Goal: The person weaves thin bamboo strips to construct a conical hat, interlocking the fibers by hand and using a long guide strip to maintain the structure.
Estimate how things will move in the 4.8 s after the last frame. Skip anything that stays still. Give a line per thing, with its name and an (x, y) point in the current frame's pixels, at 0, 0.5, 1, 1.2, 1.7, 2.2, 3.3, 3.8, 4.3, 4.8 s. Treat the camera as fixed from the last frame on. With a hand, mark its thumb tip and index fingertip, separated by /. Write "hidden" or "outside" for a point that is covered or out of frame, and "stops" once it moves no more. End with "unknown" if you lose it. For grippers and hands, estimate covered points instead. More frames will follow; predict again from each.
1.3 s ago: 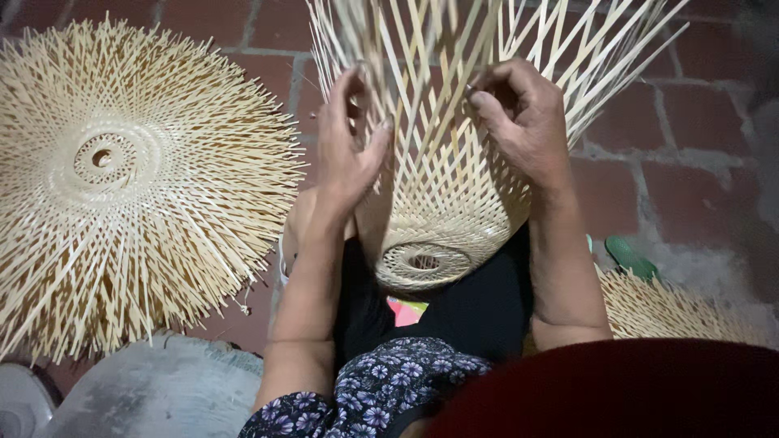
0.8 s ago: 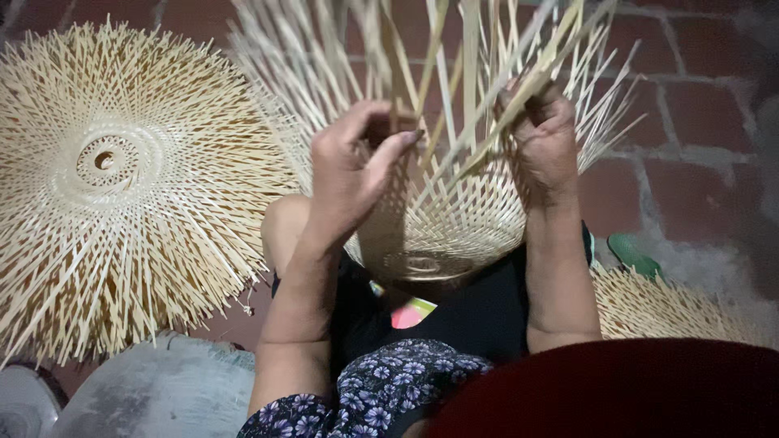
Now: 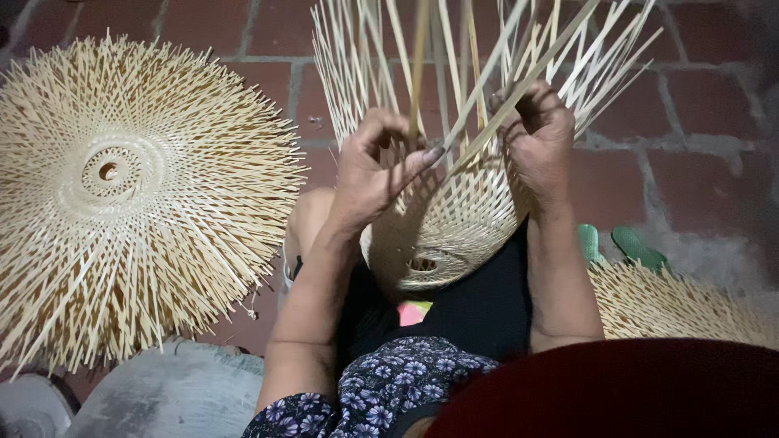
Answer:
partly woven conical bamboo hat with long loose strips: (448, 201) (443, 205) (444, 211) (448, 211) (445, 210) (442, 212) (455, 204) (446, 191) (438, 208) (464, 202)
left hand: (434, 155)/(423, 137) (455, 166)/(451, 137) (470, 174)/(466, 153) (463, 182)/(463, 165) (463, 169)/(451, 157) (460, 175)/(450, 161) (412, 179)/(415, 156) (407, 157)/(390, 143) (389, 174)/(376, 157) (423, 165)/(434, 145)
right hand: (501, 102)/(503, 102) (519, 130)/(520, 128) (484, 137)/(485, 123) (464, 130)/(471, 119) (493, 112)/(510, 76) (462, 134)/(455, 118) (452, 134)/(458, 117) (435, 141)/(431, 129) (407, 162)/(410, 142) (467, 120)/(478, 84)

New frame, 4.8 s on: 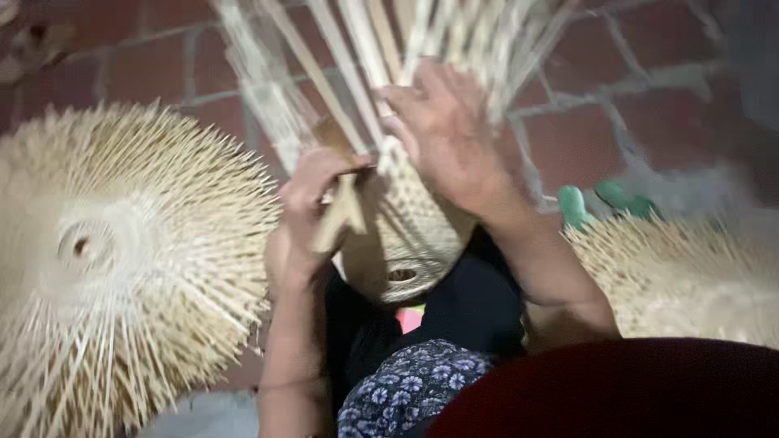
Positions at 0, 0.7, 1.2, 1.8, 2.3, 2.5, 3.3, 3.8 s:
partly woven conical bamboo hat with long loose strips: (408, 207) (382, 201) (384, 204) (380, 206) (375, 209) (377, 202) stops
left hand: (357, 184)/(359, 162) (364, 170)/(354, 157) (371, 163)/(361, 150) (358, 139)/(342, 129) (338, 143)/(327, 132) (321, 147)/(316, 128) (313, 118)/(295, 86) (334, 112)/(322, 71)
right hand: (385, 126)/(381, 89) (348, 136)/(347, 123) (362, 95)/(361, 47) (359, 128)/(359, 114) (337, 129)/(347, 125) (342, 121)/(349, 109) (352, 117)/(353, 109) (357, 108)/(355, 111)

